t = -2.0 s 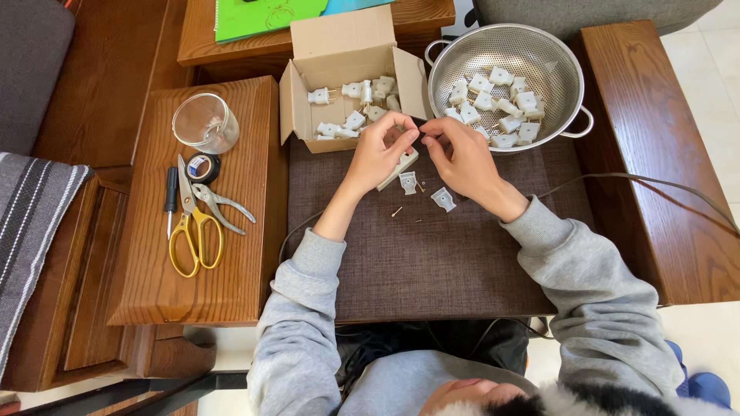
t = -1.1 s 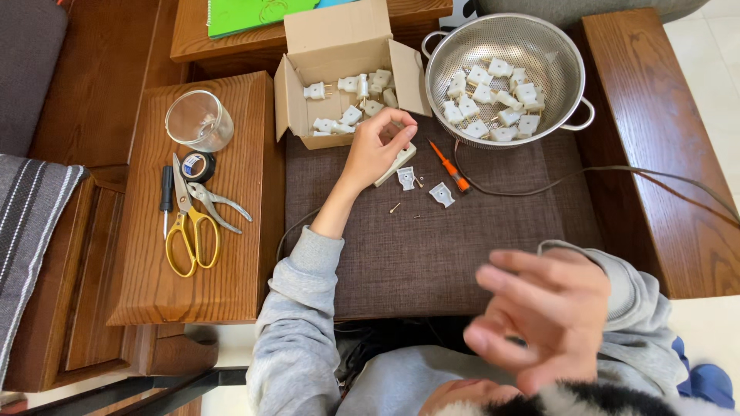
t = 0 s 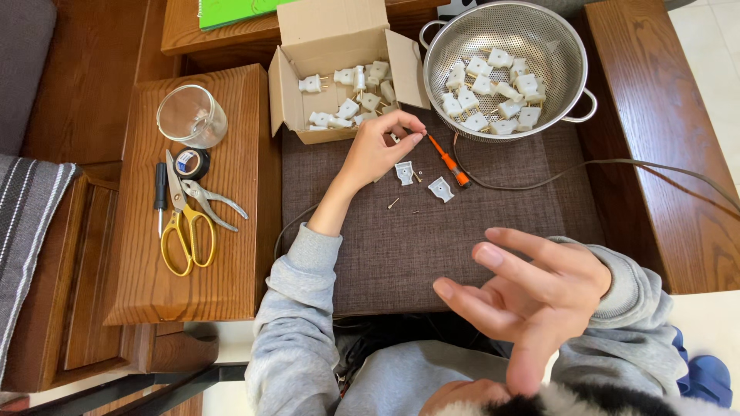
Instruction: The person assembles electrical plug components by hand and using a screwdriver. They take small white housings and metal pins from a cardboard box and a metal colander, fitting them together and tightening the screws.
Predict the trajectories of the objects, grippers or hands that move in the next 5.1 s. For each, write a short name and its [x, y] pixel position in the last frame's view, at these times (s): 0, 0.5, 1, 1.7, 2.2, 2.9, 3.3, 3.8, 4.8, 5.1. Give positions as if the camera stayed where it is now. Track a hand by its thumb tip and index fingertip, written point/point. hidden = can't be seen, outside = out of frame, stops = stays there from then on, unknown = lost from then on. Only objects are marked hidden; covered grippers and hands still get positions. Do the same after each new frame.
brass plug pin: [416, 177] [416, 177] [416, 177] [416, 177] [416, 177] [416, 177] [416, 177] [417, 174] [414, 120] [415, 116]
left hand: [419, 137]/[421, 132] [419, 137]/[421, 132] [420, 136]/[422, 130] [422, 168]/[423, 160] [417, 142]/[424, 135] [407, 117]/[411, 110] [407, 119]/[412, 110] [407, 120]/[413, 114] [396, 111]/[406, 103] [415, 122]/[416, 113]
right hand: [452, 289]/[435, 292] [446, 282]/[430, 281] [443, 195]/[448, 189] [450, 169]/[448, 162] [444, 167]/[440, 160] [447, 161]/[446, 159] [429, 172]/[431, 171] [424, 176]/[430, 173] [428, 127]/[423, 127] [423, 121]/[415, 125]

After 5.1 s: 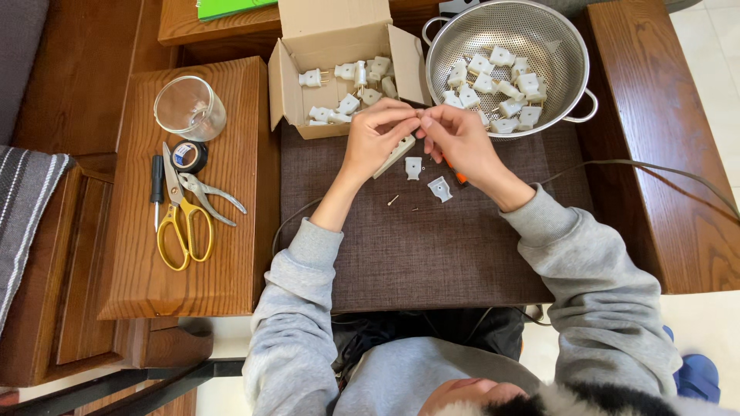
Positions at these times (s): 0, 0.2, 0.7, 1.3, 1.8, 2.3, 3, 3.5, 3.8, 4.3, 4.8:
orange screwdriver: [460, 177] [453, 163] [439, 138] [420, 110] [424, 110] [432, 110] [438, 106] [438, 106] [435, 105] [438, 107] [445, 98]
brass plug pin: [419, 113] [413, 106] [403, 97] [381, 89] [382, 94] [383, 94] stops
left hand: [416, 120]/[418, 110] [404, 108]/[408, 102] [402, 106]/[403, 91] [375, 91]/[373, 76] [378, 97]/[379, 80] [382, 96]/[379, 75] [381, 97]/[380, 81] [382, 98]/[381, 84] [378, 95]/[376, 81] [384, 97]/[381, 80] [388, 100]/[386, 81]
right hand: [425, 118]/[416, 123] [426, 135]/[429, 134] [454, 151]/[455, 148] [432, 121]/[423, 109] [430, 115]/[420, 105] [426, 115]/[425, 101] [442, 104]/[444, 97] [448, 99]/[445, 105] [437, 106]/[437, 96] [462, 96]/[447, 90] [460, 87]/[461, 84]

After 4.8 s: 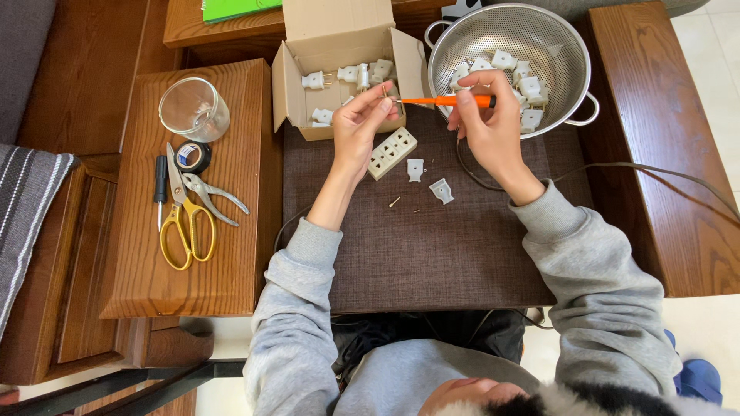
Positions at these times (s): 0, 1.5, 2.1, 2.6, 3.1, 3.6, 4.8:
right hand: [462, 90]/[462, 87] [468, 88]/[473, 80] [465, 93]/[475, 76] [473, 95]/[473, 79] [462, 93]/[469, 81] [468, 87]/[466, 90] [468, 84]/[468, 87]

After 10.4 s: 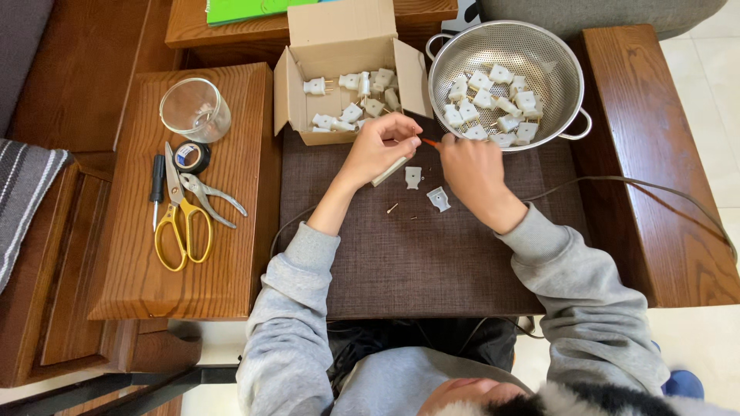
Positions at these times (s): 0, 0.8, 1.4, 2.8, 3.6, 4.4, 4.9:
orange screwdriver: [432, 143] [432, 162] stops
left hand: [419, 142]/[420, 129] [417, 139]/[421, 123] [418, 138]/[420, 122] [417, 137]/[421, 123] [414, 130]/[420, 115] [414, 133]/[423, 121] [392, 191]/[395, 190]
right hand: [440, 146]/[452, 151] [425, 139]/[422, 136] [426, 140]/[424, 138] [434, 150]/[438, 148] [452, 159]/[447, 153] [454, 160]/[449, 154] [439, 178]/[446, 164]

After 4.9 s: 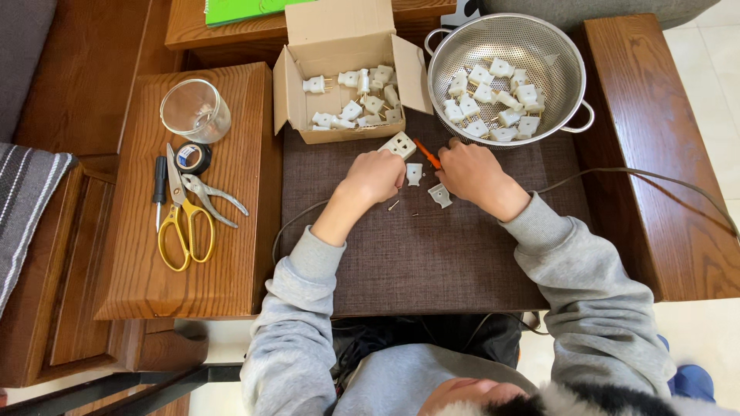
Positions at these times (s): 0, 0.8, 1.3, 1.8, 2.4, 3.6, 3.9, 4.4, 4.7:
orange screwdriver: [430, 156] [442, 133] [441, 140] stops
white plug housing half: [414, 173] [414, 173] [416, 170] [412, 157] [405, 111] [405, 117] [397, 116] [402, 169] [409, 174]
white plug housing half: [439, 195] [439, 195] [440, 195] [433, 158] [427, 126] [438, 119] [432, 134] [434, 200] [434, 200]
left hand: [393, 188]/[397, 186] [404, 179]/[407, 176] [414, 180]/[414, 164] [414, 162]/[416, 156] [404, 115]/[411, 100] [410, 115]/[409, 92] [399, 109]/[405, 86] [405, 161]/[429, 155] [415, 168]/[432, 161]
right hand: [441, 173]/[448, 159] [453, 155]/[458, 157] [437, 197]/[452, 183] [438, 167]/[440, 156] [427, 131]/[421, 121] [441, 124]/[435, 108] [434, 138]/[427, 125] [451, 175]/[442, 176] [480, 164]/[481, 168]

